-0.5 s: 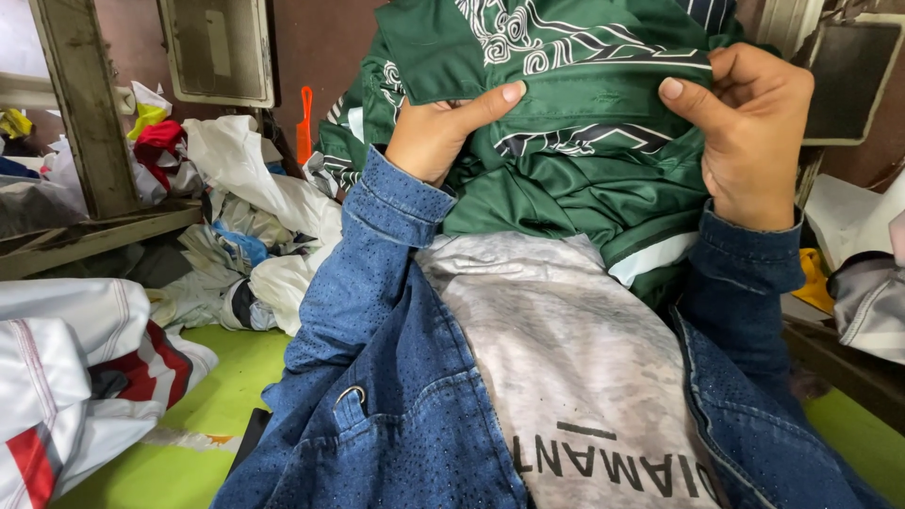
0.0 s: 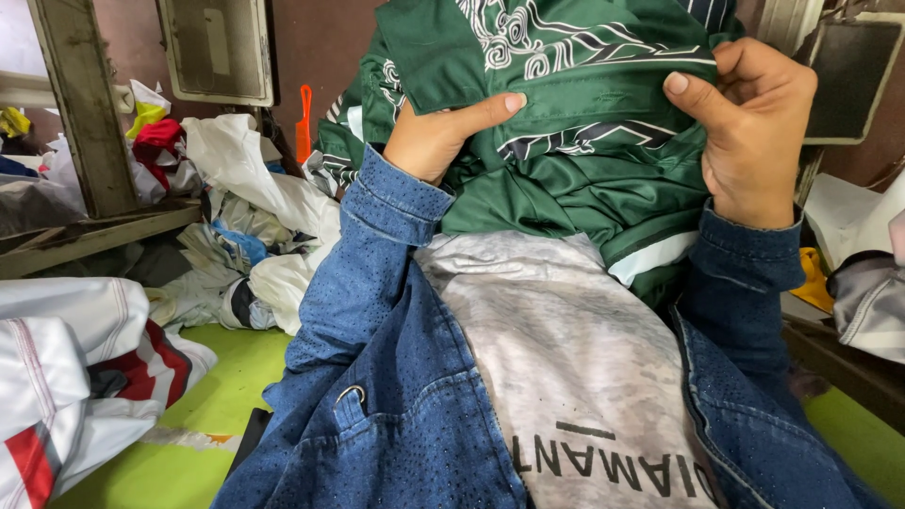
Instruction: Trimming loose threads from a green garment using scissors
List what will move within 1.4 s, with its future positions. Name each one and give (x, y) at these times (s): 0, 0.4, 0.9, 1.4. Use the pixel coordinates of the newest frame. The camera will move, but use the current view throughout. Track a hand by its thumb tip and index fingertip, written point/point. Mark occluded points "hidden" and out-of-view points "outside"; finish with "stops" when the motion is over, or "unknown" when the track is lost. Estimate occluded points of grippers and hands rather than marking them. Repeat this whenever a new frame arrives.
left hand: (519, 101)/(499, 55) (510, 111)/(459, 156) (541, 111)/(508, 134) (513, 72)/(434, 119)
right hand: (666, 75)/(700, 80) (647, 77)/(675, 75) (597, 89)/(626, 94) (715, 38)/(738, 42)

